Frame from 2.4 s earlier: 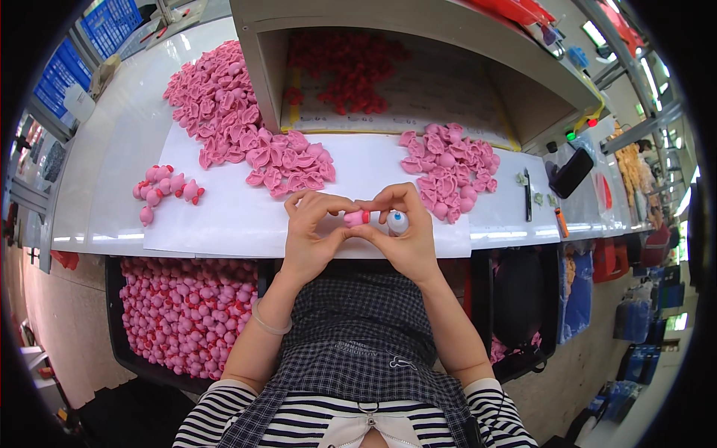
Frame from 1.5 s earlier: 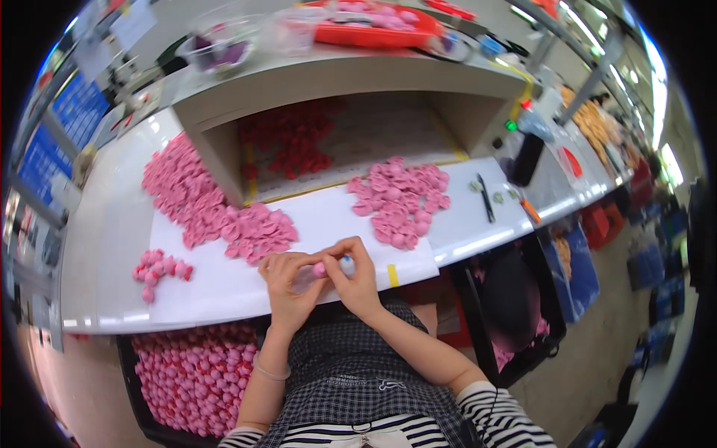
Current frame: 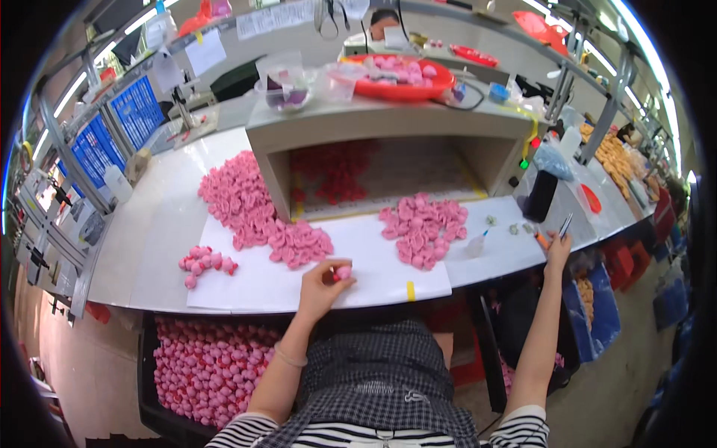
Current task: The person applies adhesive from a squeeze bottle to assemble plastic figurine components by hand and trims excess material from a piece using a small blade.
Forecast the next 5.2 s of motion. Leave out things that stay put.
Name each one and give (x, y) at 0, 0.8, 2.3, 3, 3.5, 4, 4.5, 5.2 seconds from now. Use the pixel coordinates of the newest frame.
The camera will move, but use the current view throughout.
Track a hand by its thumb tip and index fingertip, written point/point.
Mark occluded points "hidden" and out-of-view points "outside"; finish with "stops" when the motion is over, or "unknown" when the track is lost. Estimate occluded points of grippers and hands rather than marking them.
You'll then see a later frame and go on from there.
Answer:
black-handled trimming blade: (565, 226) (384, 276) (385, 275) (397, 277) (381, 296) (386, 299) (389, 298) (392, 299)
pink figurine with red feet: (343, 272) (351, 281) (345, 285) (348, 288) (359, 297) stops
left hand: (352, 283)/(348, 266) (347, 292)/(351, 262) (341, 293)/(340, 265) (351, 299)/(349, 272) (348, 301)/(365, 272) (349, 304)/(369, 278) stops
right hand: (553, 228)/(551, 227) (388, 280)/(378, 268) (397, 288)/(383, 256) (400, 289)/(392, 270) (379, 301)/(377, 287) (378, 306)/(377, 290) stops

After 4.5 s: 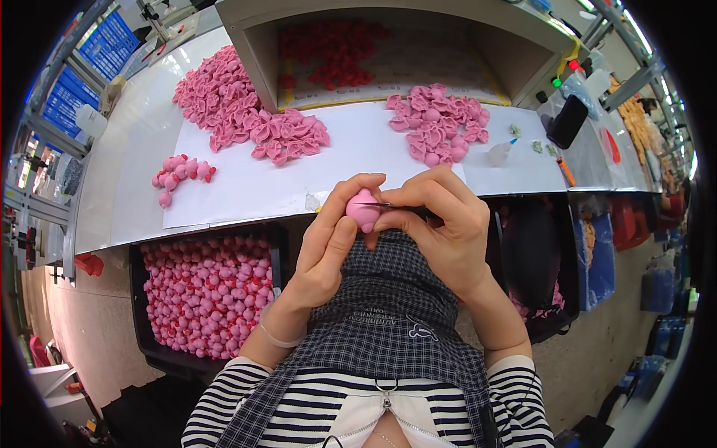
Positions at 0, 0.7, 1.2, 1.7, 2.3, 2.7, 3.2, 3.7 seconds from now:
black-handled trimming blade: (408, 208) (412, 210) (404, 210) (403, 213) (392, 193) (405, 214) (400, 220) (392, 213)
pink figurine with red feet: (364, 209) (365, 210) (364, 208) (367, 208) (354, 196) stops
left hand: (351, 215)/(377, 177) (354, 215)/(380, 177) (354, 212)/(379, 177) (356, 214)/(383, 179) (364, 214)/(346, 176) (363, 206)/(349, 177) (363, 210)/(348, 184) (362, 214)/(343, 189)
right hand: (386, 217)/(388, 195) (387, 218)/(391, 194) (387, 216)/(389, 196) (389, 215)/(391, 199) (405, 212)/(400, 180) (392, 214)/(388, 193) (383, 214)/(381, 196) (379, 209)/(377, 192)

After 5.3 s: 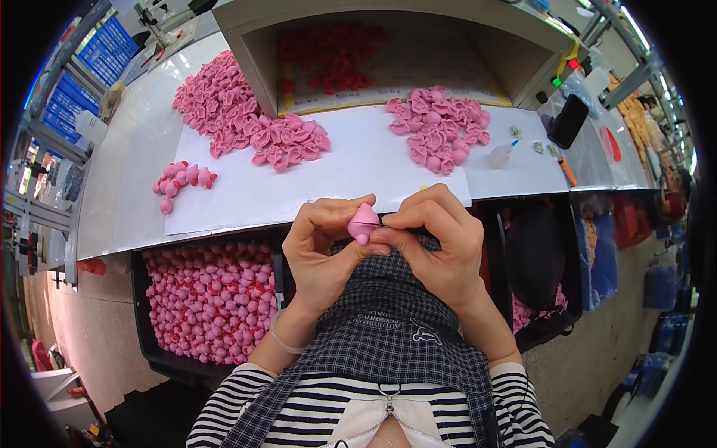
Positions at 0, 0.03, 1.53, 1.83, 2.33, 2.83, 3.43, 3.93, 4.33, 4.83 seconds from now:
black-handled trimming blade: (403, 227) (404, 227) (420, 189) (409, 198) (414, 218) (405, 229) (406, 228) (418, 214) (403, 229) (389, 246)
pink figurine with red feet: (364, 223) (364, 223) (347, 214) (356, 217) (365, 214) (366, 214) (369, 216) (366, 214) (368, 235) (367, 238)
left hand: (380, 245)/(352, 216) (380, 245)/(352, 217) (347, 221)/(350, 203) (340, 207)/(367, 206) (378, 233)/(371, 187) (378, 231)/(371, 188) (380, 233)/(375, 190) (375, 228)/(375, 187) (340, 219)/(384, 226) (344, 228)/(385, 230)
right hand: (383, 231)/(392, 214) (383, 231)/(392, 214) (414, 199)/(417, 179) (405, 210)/(405, 190) (404, 224)/(409, 207) (397, 226)/(400, 209) (398, 230)/(401, 216) (408, 220)/(411, 202) (386, 246)/(390, 217) (388, 251)/(389, 231)

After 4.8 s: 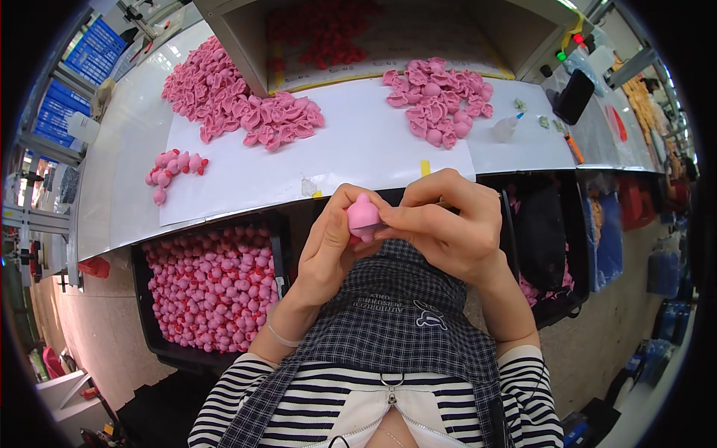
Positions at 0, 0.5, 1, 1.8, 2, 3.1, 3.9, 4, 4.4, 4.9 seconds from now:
small glue squeeze bottle with blue tip: (505, 128) (505, 128) (505, 128) (505, 128) (505, 128) (505, 128) (501, 125) (500, 123) (475, 100) (359, 57)
black-handled trimming blade: (387, 226) (381, 218) (380, 226) (430, 190) (487, 159) (533, 120) stops
pink figurine with red feet: (363, 217) (363, 219) (360, 216) (368, 216) (347, 209) hidden hidden hidden hidden hidden
pink figurine half shell: hidden hidden hidden hidden hidden hidden hidden hidden (249, 143) (285, 167)
left hand: (336, 207)/(383, 208) (334, 208)/(377, 213) (334, 206)/(376, 210) (340, 206)/(380, 201) (333, 199)/(357, 195) (259, 244)/(247, 236) (234, 151)/(227, 140) (244, 148)/(238, 137) (250, 153)/(244, 144) (301, 167)/(299, 156)
right hand: (387, 231)/(387, 209) (384, 230)/(384, 207) (388, 227)/(384, 209) (402, 198)/(414, 175) (468, 160)/(468, 141) (549, 141)/(559, 134) (498, 137)/(515, 125) (497, 132)/(510, 123) (463, 113)/(468, 101) (352, 69)/(361, 57)

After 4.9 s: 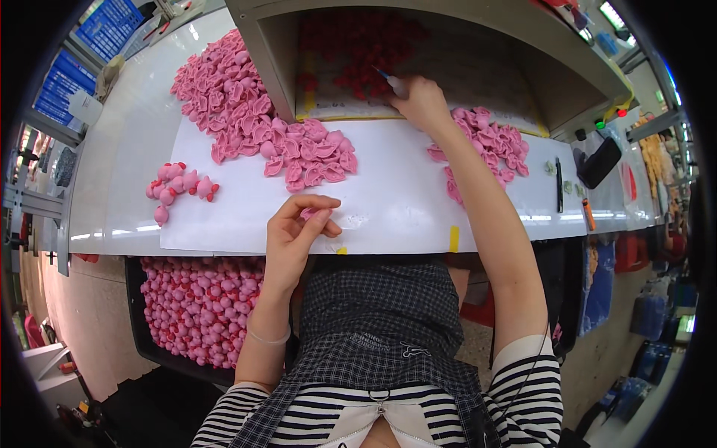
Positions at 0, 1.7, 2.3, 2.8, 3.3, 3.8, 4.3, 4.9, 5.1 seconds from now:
small glue squeeze bottle with blue tip: (398, 86) (402, 211) (444, 45) (420, 38) (392, 32) (419, 113) (422, 186) (396, 194) (397, 191)
pink figurine half shell: (309, 214) (370, 214) (349, 195) (349, 195) (349, 195) (349, 195) (356, 203) stops
red plastic feet piece: hidden (384, 213) (345, 206) (345, 206) (345, 206) (345, 206) (359, 213) stops
pile of red plastic pieces: (364, 53) (364, 53) (374, 68) (351, 86) (370, 77) (360, 87) stops
left hand: (325, 215)/(323, 200) (375, 221)/(362, 213) (353, 30)/(337, 17) (324, 29)/(312, 18) (368, 40)/(368, 29) (355, 227)/(343, 196) (365, 223)/(343, 182) (370, 221)/(345, 170) (370, 221)/(346, 169)
right hand: (388, 98)/(398, 84) (378, 229)/(386, 208) (430, 40)/(437, 36) (389, 10)/outside (392, 32)/(394, 26) (403, 118)/(402, 115) (415, 193)/(417, 187) (391, 205)/(403, 189) (393, 202)/(403, 188)

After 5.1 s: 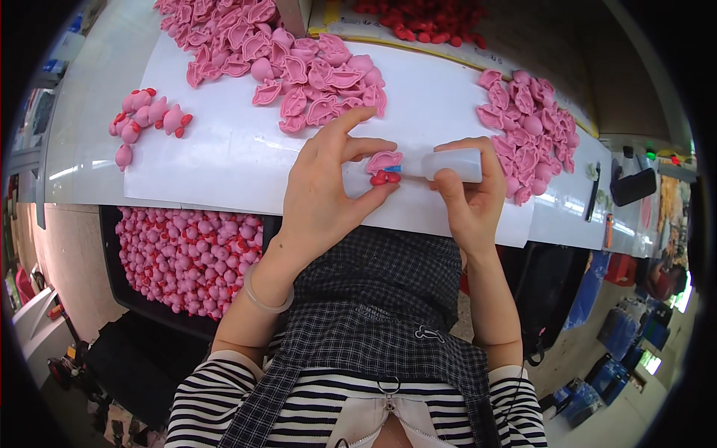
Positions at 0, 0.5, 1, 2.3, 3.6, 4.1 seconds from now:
small glue squeeze bottle with blue tip: (446, 166) (447, 159) (466, 165) (479, 154) (451, 185) (450, 189)
pink figurine half shell: (383, 162) (383, 163) (383, 163) (384, 162) (382, 183) (383, 188)
red plastic feet piece: (385, 178) (386, 177) (385, 177) (381, 176) (370, 169) (370, 181)
pink figurine half shell: hidden hidden hidden (450, 137) (394, 175) (392, 180)
left hand: (390, 184)/(372, 112) (390, 185)/(369, 113) (392, 186)/(375, 125) (389, 182)/(367, 114) (368, 184)/(351, 151) (366, 191)/(332, 133)
right hand: (429, 172)/(442, 153) (431, 158)/(444, 146) (454, 164)/(462, 156) (452, 153)/(461, 131) (405, 189)/(418, 170) (401, 191)/(418, 181)

